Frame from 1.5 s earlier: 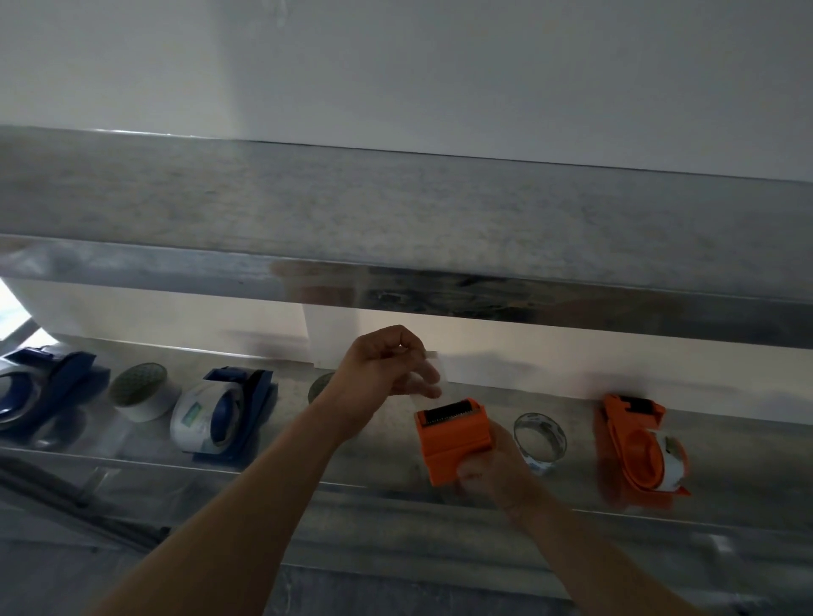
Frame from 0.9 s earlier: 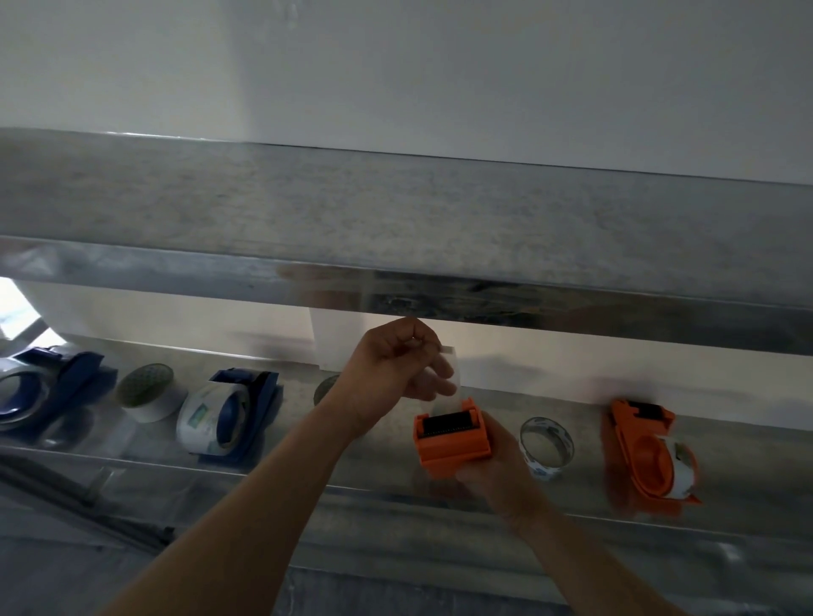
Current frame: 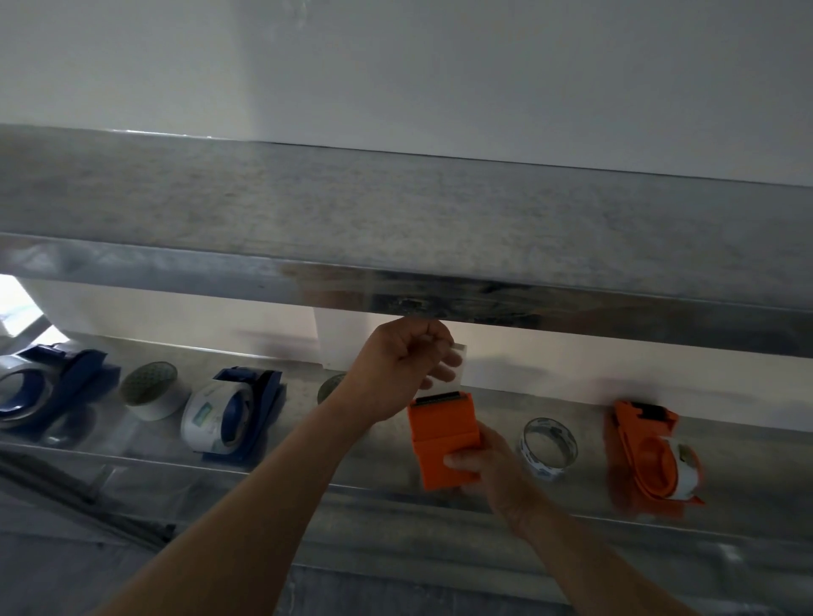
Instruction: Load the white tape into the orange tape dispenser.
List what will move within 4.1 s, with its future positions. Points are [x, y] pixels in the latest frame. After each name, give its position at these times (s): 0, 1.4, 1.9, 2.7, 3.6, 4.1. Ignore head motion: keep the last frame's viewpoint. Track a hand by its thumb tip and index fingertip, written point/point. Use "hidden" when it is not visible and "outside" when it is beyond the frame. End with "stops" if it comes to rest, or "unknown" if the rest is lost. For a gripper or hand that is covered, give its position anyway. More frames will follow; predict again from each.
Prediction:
orange tape dispenser: [445, 439] [449, 433] [441, 436] [452, 435] [455, 429] [459, 411]
left hand: [440, 343]/[450, 351] [438, 343]/[446, 345] [433, 319]/[436, 316] [461, 406]/[473, 404] [461, 433]/[468, 429] [414, 402]/[425, 414]
right hand: [444, 462]/[435, 430] [438, 423]/[440, 422] [437, 433]/[436, 423] [447, 423]/[440, 436] [460, 399]/[436, 421] [472, 388]/[446, 400]

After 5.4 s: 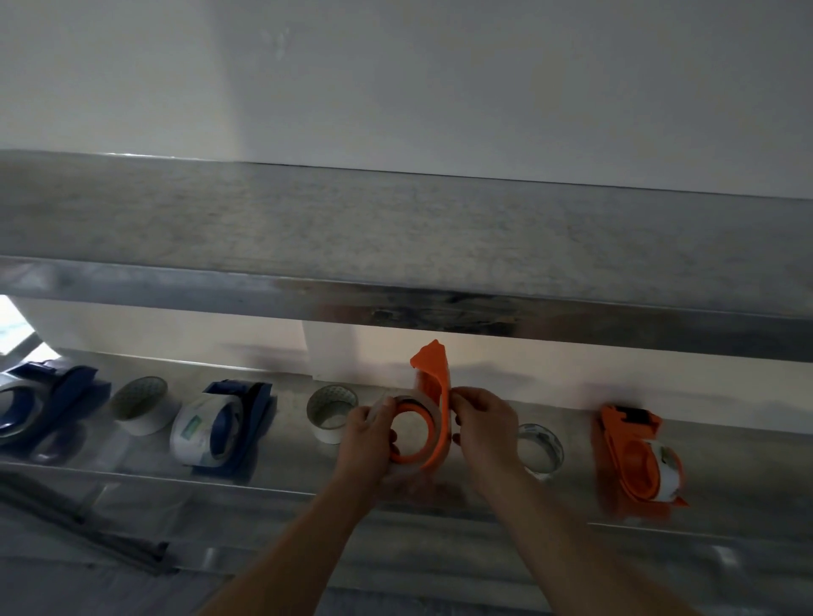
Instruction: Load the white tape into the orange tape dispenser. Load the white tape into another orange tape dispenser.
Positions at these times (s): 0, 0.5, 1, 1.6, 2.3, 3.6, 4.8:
orange tape dispenser: [429, 409] [435, 417] [434, 452] [439, 455] [433, 453] stops
wide white tape roll: [412, 429] [412, 423] [423, 454] [431, 458] [431, 459] [432, 459] [425, 458]
left hand: [386, 395]/[390, 411] [414, 401]/[394, 399] [426, 438]/[410, 414] [444, 455]/[421, 424] [439, 438]/[403, 407] [439, 413]/[408, 394] [600, 476]/[554, 453]
right hand: [456, 396]/[442, 392] [428, 414]/[437, 416] [433, 444]/[428, 460] [452, 444]/[450, 456] [462, 451]/[466, 443] [492, 425]/[476, 457] [672, 494]/[652, 536]

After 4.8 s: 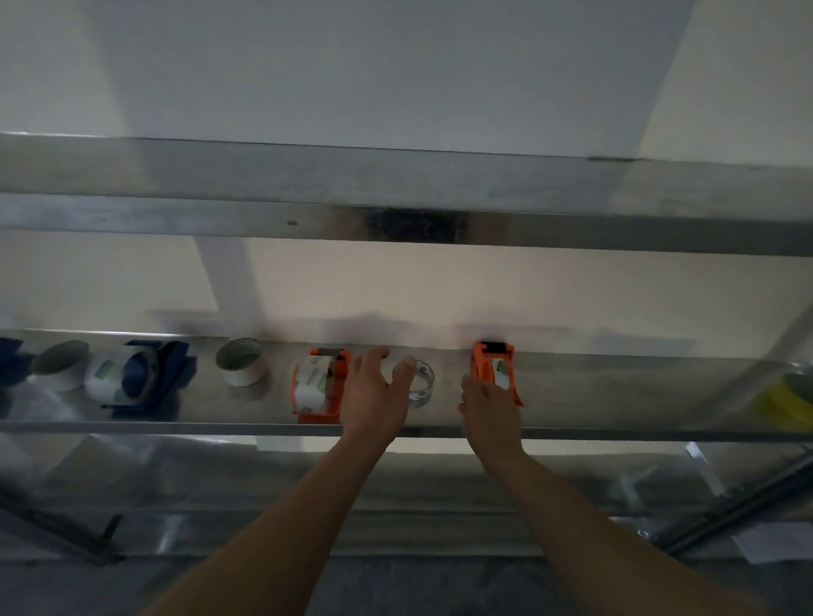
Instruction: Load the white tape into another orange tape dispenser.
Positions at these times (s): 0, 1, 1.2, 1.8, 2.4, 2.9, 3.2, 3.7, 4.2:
orange tape dispenser: [494, 372] [494, 372] [494, 372] [500, 379] [499, 376] [503, 394] [511, 389] [507, 385] [507, 381]
thin white tape roll: [500, 375] [500, 375] [500, 375] [500, 375] [500, 376] [502, 364] [508, 366] [547, 364] [564, 386]
left hand: [408, 357]/[388, 351] [490, 357]/[493, 375] [497, 354]/[501, 368] [487, 370]/[501, 380] [518, 402]/[504, 394] [495, 415]/[485, 400] [504, 373]/[512, 366] [509, 364]/[507, 373] [512, 365]/[510, 374]
right hand: [470, 372]/[462, 407] [546, 364]/[537, 382] [549, 362]/[543, 380] [519, 357]/[512, 369] [503, 359]/[502, 384] [505, 338]/[503, 355] [510, 342]/[509, 355] [552, 347]/[556, 367] [563, 388]/[564, 389]

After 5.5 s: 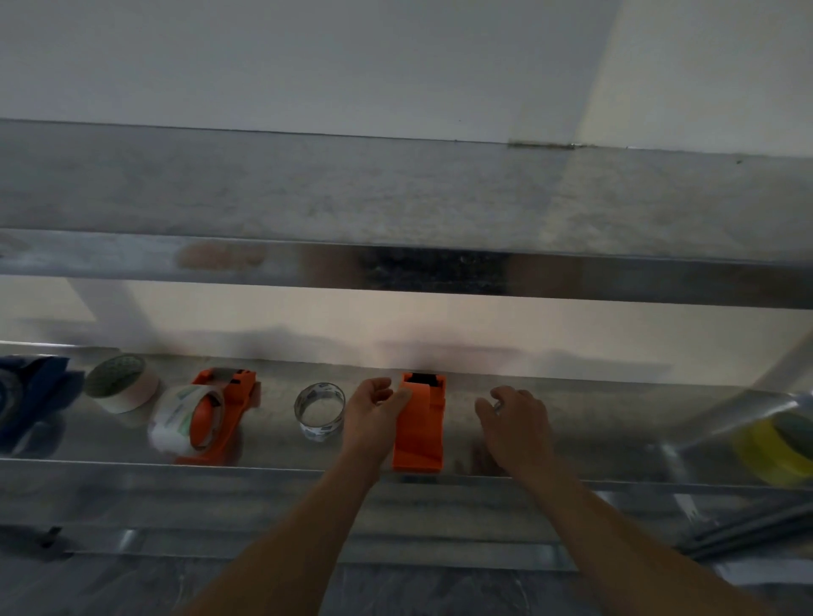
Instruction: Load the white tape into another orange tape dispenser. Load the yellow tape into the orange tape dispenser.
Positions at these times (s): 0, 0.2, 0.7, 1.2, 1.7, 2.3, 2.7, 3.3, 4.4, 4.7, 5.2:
thin white tape roll: [498, 413] [503, 417] [517, 427] stops
yellow tape roll: [780, 446] [780, 446] [780, 446] [780, 446] [780, 446] [780, 446] [777, 445] [748, 448] [747, 393] [741, 399] [725, 405]
left hand: [404, 387]/[393, 380] [409, 366]/[394, 353] [463, 362]/[451, 342] [571, 386]/[558, 368] [771, 450]/[743, 432] outside/[786, 417] [806, 405]/[781, 393] [776, 393]/[749, 384] outside outside outside
right hand: [480, 401]/[489, 396] [486, 388]/[487, 411] [533, 379]/[520, 412] [657, 400]/[617, 417] outside outside outside [811, 460]/[791, 448] outside outside outside/[804, 398]

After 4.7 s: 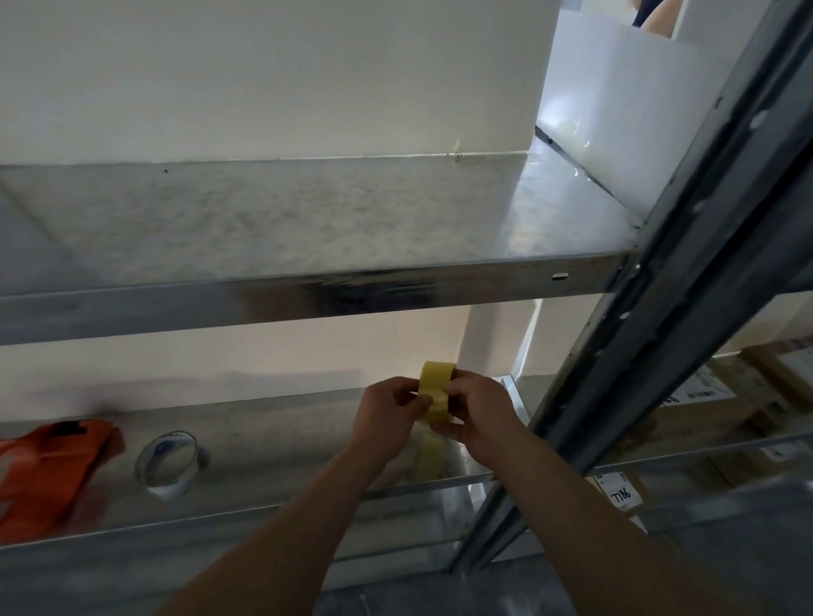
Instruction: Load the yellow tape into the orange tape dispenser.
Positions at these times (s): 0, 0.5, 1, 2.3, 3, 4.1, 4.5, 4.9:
orange tape dispenser: [51, 476] [51, 476] [51, 476] [51, 476] [51, 476] [54, 473] [70, 468] [70, 471]
yellow tape roll: [436, 391] [407, 403] [339, 419] [100, 453] [96, 457] [84, 456] [93, 468] [76, 473]
left hand: [425, 397]/[428, 389] [392, 396]/[403, 396] [254, 412]/[282, 419] outside outside outside [1, 475]/[7, 480] outside
right hand: [442, 390]/[436, 376] [408, 401]/[404, 393] [321, 414]/[322, 410] [34, 445]/[28, 445] [14, 452]/[9, 447] outside/[8, 451] [51, 444]/[12, 477] [56, 447]/[30, 475]

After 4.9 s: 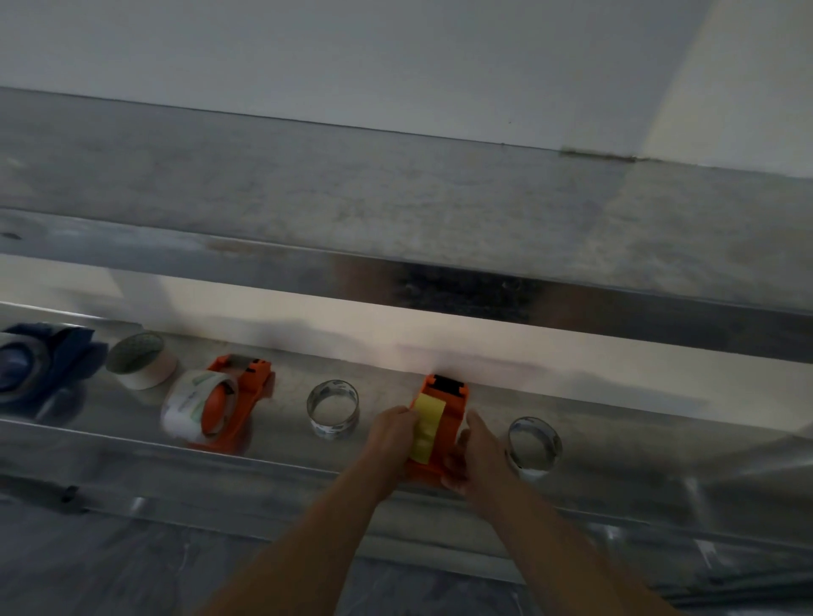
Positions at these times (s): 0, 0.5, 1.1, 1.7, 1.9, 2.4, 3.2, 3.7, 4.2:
orange tape dispenser: [440, 428] [431, 418] [423, 408] [422, 446] [425, 447] [439, 405] [445, 427] [445, 427] [444, 437]
yellow tape roll: [426, 428] [403, 423] [391, 417] [395, 419] [394, 419] [407, 404] [421, 421] [422, 421] [435, 442]
left hand: [417, 419]/[431, 425] [381, 403]/[394, 410] [370, 399]/[374, 411] [389, 404]/[400, 418] [380, 413]/[401, 423] [393, 379]/[404, 393] [418, 398]/[415, 414] [420, 392]/[422, 417] [420, 434]/[429, 443]
right hand: [465, 409]/[444, 428] [458, 408]/[435, 421] [434, 437]/[424, 416] [406, 450]/[409, 424] [415, 453]/[411, 431] [430, 435]/[418, 398] [452, 417]/[436, 419] [442, 425]/[454, 402] [414, 478]/[445, 410]

